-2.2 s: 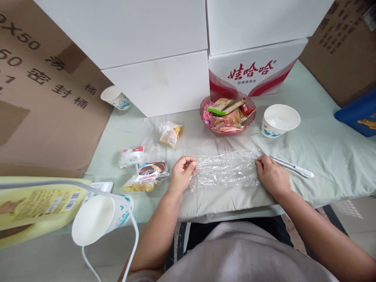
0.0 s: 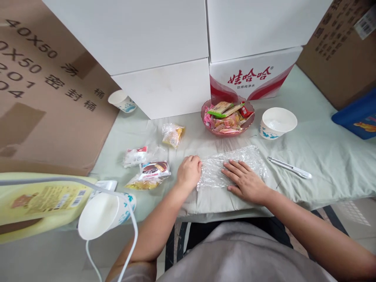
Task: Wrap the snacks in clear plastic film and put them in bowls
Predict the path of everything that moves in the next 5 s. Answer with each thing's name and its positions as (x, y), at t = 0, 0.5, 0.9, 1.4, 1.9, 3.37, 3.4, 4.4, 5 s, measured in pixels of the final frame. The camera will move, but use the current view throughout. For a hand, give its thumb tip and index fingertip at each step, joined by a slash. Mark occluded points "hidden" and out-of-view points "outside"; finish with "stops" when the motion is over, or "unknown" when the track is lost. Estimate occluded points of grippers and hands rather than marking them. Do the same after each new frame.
clear plastic film sheet: (230, 168) (230, 168) (230, 168) (257, 176) (231, 178) (235, 179) (235, 180) (249, 198) (245, 170)
left hand: (198, 163)/(199, 165) (201, 162)/(202, 162) (216, 184)/(215, 177) (212, 196)/(215, 189) (206, 192)/(211, 191) (222, 175)/(222, 167) (224, 177)/(224, 168) (236, 192)/(244, 192) (228, 191)/(244, 183)
right hand: (227, 187)/(221, 171) (227, 187)/(222, 171) (228, 188)/(223, 171) (259, 200)/(255, 180) (267, 205)/(261, 190) (265, 187)/(263, 184) (266, 189)/(263, 183) (271, 212)/(241, 202) (246, 168)/(243, 165)

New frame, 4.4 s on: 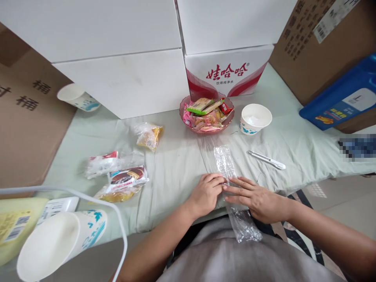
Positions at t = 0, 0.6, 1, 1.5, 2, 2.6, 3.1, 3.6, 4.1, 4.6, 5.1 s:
clear plastic film sheet: (233, 194) (228, 167) (227, 164) (226, 161) (224, 180) (219, 177) (222, 171) hidden hidden hidden hidden
yellow snack packet: (150, 137) (150, 137) (150, 137) (150, 137) (150, 137) (150, 137) (150, 137) (150, 137) (150, 137) (157, 133) (213, 157)
clear plastic film sheet: (146, 134) (146, 134) (146, 134) (146, 134) (146, 134) (146, 134) (146, 134) (146, 134) (146, 134) (155, 130) (212, 153)
left hand: (221, 191)/(229, 189) (214, 190)/(228, 181) (212, 189)/(228, 180) (214, 188)/(228, 181) (216, 182)/(222, 179) (207, 179)/(217, 170) (210, 180)/(219, 175) (210, 178)/(216, 175) (210, 178)/(215, 175) (160, 145)/(157, 131) (204, 167)/(213, 152)
right hand: (254, 205)/(226, 200) (229, 166)/(226, 162) (223, 151)/(224, 149) (225, 189)/(221, 173) (228, 199)/(221, 195) (216, 168)/(216, 167) (232, 152)/(230, 150) (252, 129)/(246, 127) (222, 162)/(216, 163) (221, 163)/(214, 164) (248, 160)/(246, 156)

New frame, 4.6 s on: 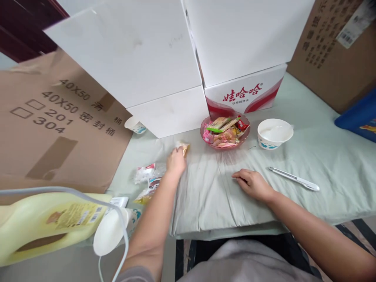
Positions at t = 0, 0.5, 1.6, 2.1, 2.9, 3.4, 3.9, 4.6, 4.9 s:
yellow snack packet: (183, 149) (229, 171) (229, 172) (237, 168) (239, 177) (239, 188) (247, 191) (234, 136) (240, 129)
clear plastic film sheet: (181, 146) (228, 167) (232, 168) (224, 166) (235, 168) (234, 171) (237, 177) (233, 188) (228, 184)
left hand: (184, 159)/(182, 147) (222, 181)/(229, 167) (223, 178)/(220, 161) (201, 165)/(199, 164) (223, 180)/(227, 178) (217, 180)/(220, 183) (226, 193)/(228, 180) (225, 190)/(227, 177) (225, 195)/(227, 188)
right hand: (238, 178)/(232, 179) (268, 176)/(265, 172) (251, 174)/(250, 162) (256, 176)/(254, 176) (239, 182)/(240, 173) (241, 199)/(241, 188) (252, 193)/(247, 183) (235, 136)/(228, 134) (251, 190)/(241, 175)

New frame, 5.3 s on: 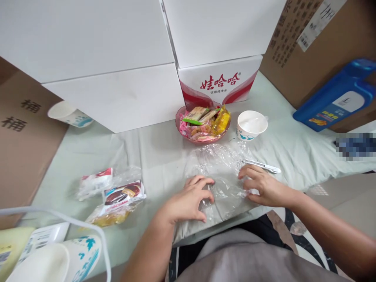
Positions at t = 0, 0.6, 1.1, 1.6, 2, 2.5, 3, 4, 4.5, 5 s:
clear plastic film sheet: (219, 179) (216, 178) (210, 177) (208, 174) (209, 173) (209, 175) (205, 173) (206, 174) (212, 174) (215, 190)
left hand: (207, 217)/(213, 206) (192, 180)/(190, 178) (182, 171)/(180, 182) (177, 170)/(177, 183) (182, 168)/(186, 166) (206, 186)/(205, 166) (181, 170)/(183, 166) (168, 181)/(169, 178) (180, 181)/(182, 174) (233, 216)/(232, 190)
right hand: (247, 194)/(246, 196) (242, 176)/(242, 166) (238, 169)/(236, 161) (235, 158)/(232, 154) (232, 159)/(229, 155) (229, 162)/(224, 154) (219, 179)/(217, 162) (242, 166)/(240, 165) (241, 166)/(239, 158) (244, 200)/(238, 189)

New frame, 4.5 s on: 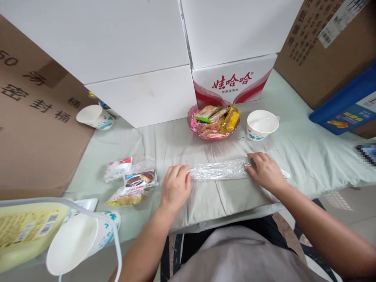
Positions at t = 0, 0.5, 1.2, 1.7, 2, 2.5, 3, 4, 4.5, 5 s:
clear plastic film sheet: (219, 170) (220, 185) (223, 179) (222, 178) (223, 180) (220, 182) (219, 175) (210, 167) (257, 121) hidden
left hand: (188, 173)/(191, 167) (236, 212)/(237, 187) (224, 191)/(218, 170) (227, 198)/(224, 183) (212, 172)/(219, 173) (214, 172)/(222, 169) (216, 176)/(222, 160) (206, 165)/(208, 163) stops
right hand: (247, 165)/(246, 157) (248, 196)/(243, 186) (218, 164)/(217, 158) (219, 165)/(217, 156) (218, 171)/(217, 155) (227, 203)/(221, 196) (222, 185)/(220, 185) (213, 173)/(210, 168) (255, 119)/(258, 121) unknown

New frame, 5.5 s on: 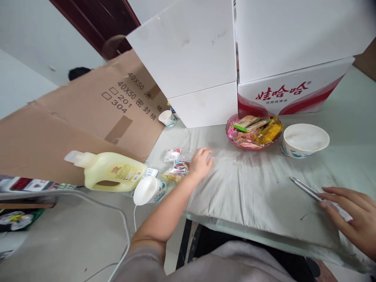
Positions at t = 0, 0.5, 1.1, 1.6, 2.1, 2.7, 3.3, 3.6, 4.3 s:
red and white snack packet: (173, 154) (174, 154) (218, 149) (253, 177) (251, 175) (239, 169) (238, 171) (248, 161) (251, 117)
clear plastic film sheet: (172, 156) (173, 155) (217, 151) (252, 177) (259, 177) (233, 160) (246, 167) (250, 177) (249, 183)
left hand: (211, 158)/(212, 153) (180, 149)/(179, 147) (213, 146)/(213, 141) (251, 178)/(252, 167) (245, 180)/(250, 170) (221, 154)/(219, 152) (232, 160)/(236, 160) (234, 168)/(236, 162) (233, 167)/(234, 162)
right hand: (321, 206)/(316, 198) (318, 209)/(316, 202) (321, 205)/(316, 199) (304, 199)/(295, 192) (324, 197)/(315, 193) (254, 178)/(250, 169) (243, 185)/(242, 167) (257, 173)/(251, 156) (239, 165)/(238, 150)

